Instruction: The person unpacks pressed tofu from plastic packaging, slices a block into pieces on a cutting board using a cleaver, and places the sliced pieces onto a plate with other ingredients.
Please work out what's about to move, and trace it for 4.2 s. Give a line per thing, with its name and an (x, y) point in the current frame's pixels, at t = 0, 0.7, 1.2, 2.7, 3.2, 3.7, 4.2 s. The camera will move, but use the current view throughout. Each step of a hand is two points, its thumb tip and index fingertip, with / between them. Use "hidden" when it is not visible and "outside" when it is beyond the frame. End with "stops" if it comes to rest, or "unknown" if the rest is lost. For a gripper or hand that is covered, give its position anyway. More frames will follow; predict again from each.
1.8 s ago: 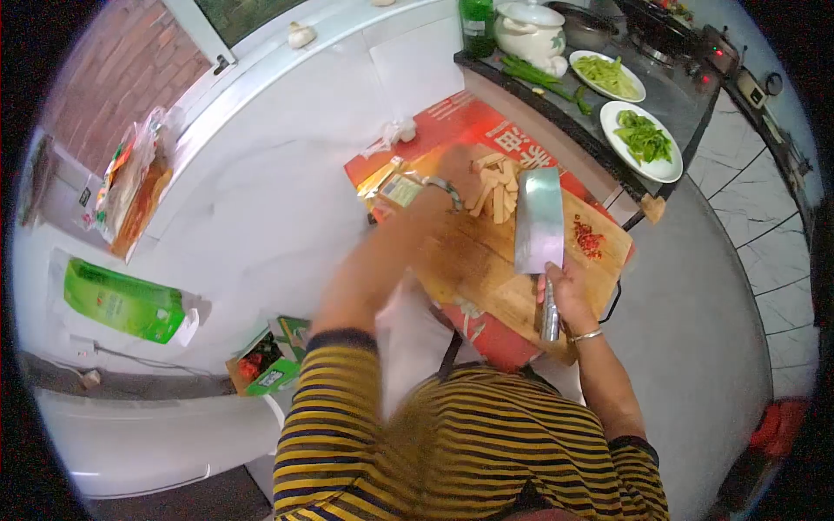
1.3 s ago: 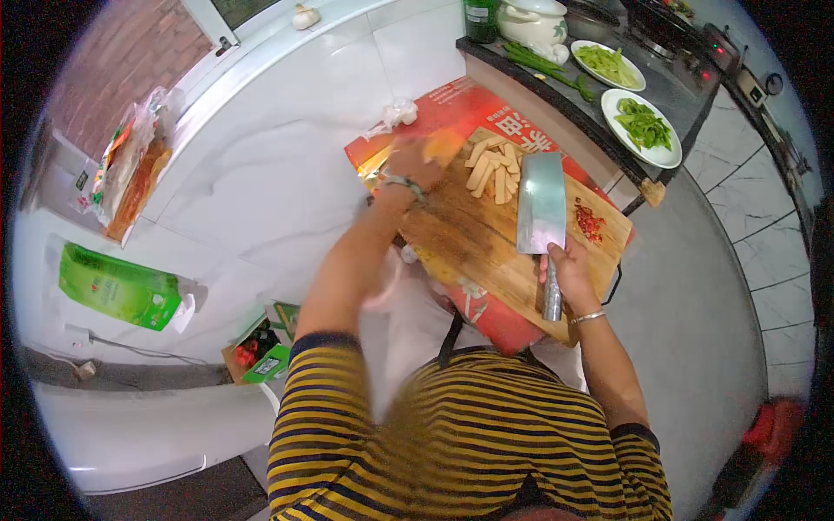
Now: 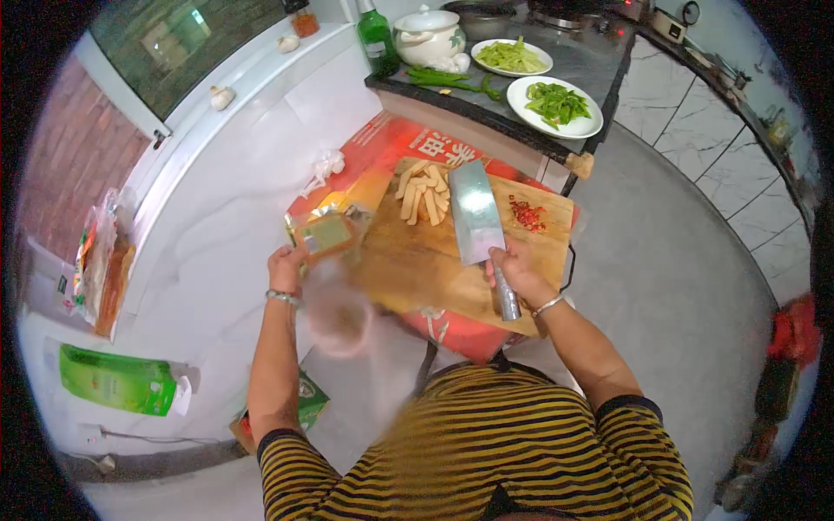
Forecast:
steel cleaver: (480, 224) (484, 223) (487, 219) (472, 214) (471, 214) (561, 67) (551, 53)
sliced tofu strips: (424, 193) (424, 193) (424, 193) (438, 205) (446, 185) (535, 41) (531, 44)
tofu block in plastic packet: (326, 234) (341, 208) stops
left hand: (305, 246)/(301, 252) (332, 226)/(325, 223) (400, 184)/(384, 170) (438, 216)/(419, 182) (458, 193)/(435, 168) (541, 46)/(523, 33) (528, 43)/(521, 36)
right hand: (492, 250)/(486, 250) (495, 246)/(489, 247) (499, 242)/(492, 244) (487, 238)/(488, 244) (477, 238)/(477, 244) (559, 75)/(559, 80) (550, 55)/(549, 59)

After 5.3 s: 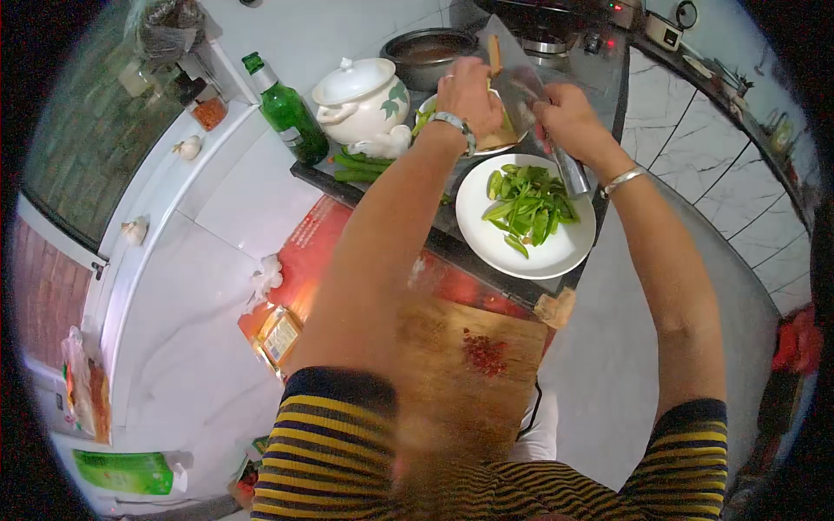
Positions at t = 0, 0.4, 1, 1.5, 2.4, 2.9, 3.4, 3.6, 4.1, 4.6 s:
steel cleaver: (524, 91) (532, 80) (611, 289) (552, 411) (556, 347) (545, 99) (580, 233) (495, 366) (468, 379) (466, 376)
chopped red chili: (485, 353) (485, 353) (485, 353) (491, 357) hidden hidden (457, 119) stops
left hand: (491, 99)/(491, 73) (469, 123)/(465, 88) (460, 231)/(464, 216) (485, 357)/(472, 323) (538, 238)/(525, 192) (482, 88)/(480, 89) (422, 129)/(426, 115) (407, 190)/(411, 170) (456, 177)/(457, 172) (440, 125)/(428, 117)
right hand: (535, 106)/(534, 113) (547, 104)/(542, 107) (641, 339)/(627, 335) (565, 443)/(559, 447) (567, 378)/(552, 378) (562, 129)/(561, 139) (612, 311)/(599, 313) (534, 417)/(529, 422) (496, 420)/(495, 428) (495, 417)/(495, 423)

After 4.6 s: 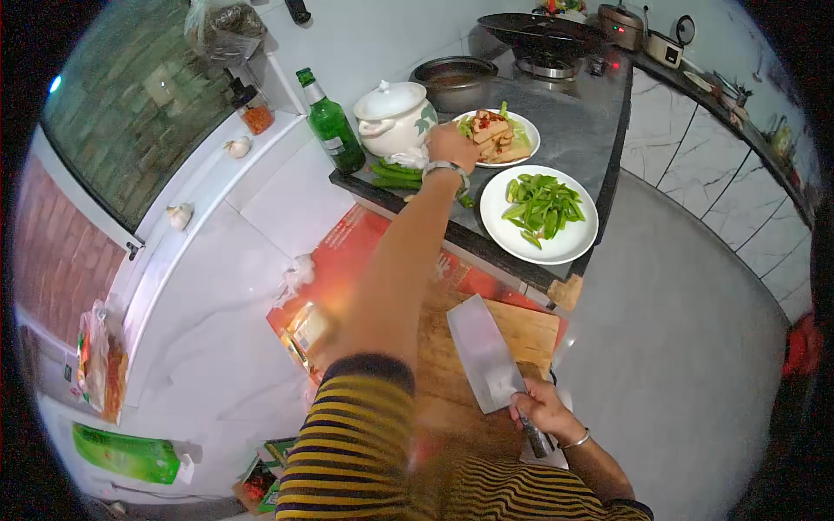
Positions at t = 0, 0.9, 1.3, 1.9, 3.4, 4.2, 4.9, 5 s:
white plate of sliced celery: (494, 138) (515, 132) stops
tofu block in plastic packet: (306, 331) (306, 331) (306, 331) (306, 331) (306, 331) (315, 321) stops
left hand: (465, 141)/(455, 134) (480, 131)/(469, 124) (465, 122)/(456, 121) (466, 115)/(457, 109) (468, 119)/(460, 123) (314, 327)/(302, 305) (298, 325)/(292, 321) (295, 326)/(292, 321)
right hand: (514, 398)/(514, 404) (513, 392)/(506, 391) (515, 397)/(510, 389) (515, 397)/(508, 387) (514, 395)/(510, 394) (511, 397)/(505, 394) (511, 399)/(508, 403) (510, 401)/(507, 405)

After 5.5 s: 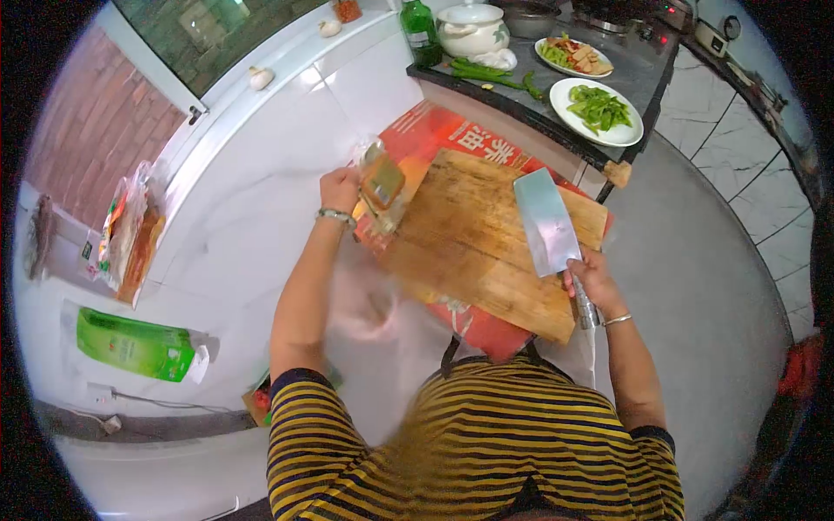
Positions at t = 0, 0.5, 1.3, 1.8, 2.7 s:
tofu block in plastic packet: (382, 181) (471, 231) (485, 229) (487, 229) (495, 233)
left hand: (353, 177)/(357, 183) (439, 225)/(433, 222) (451, 229)/(449, 217) (486, 282)/(476, 228) (499, 240)/(500, 211)

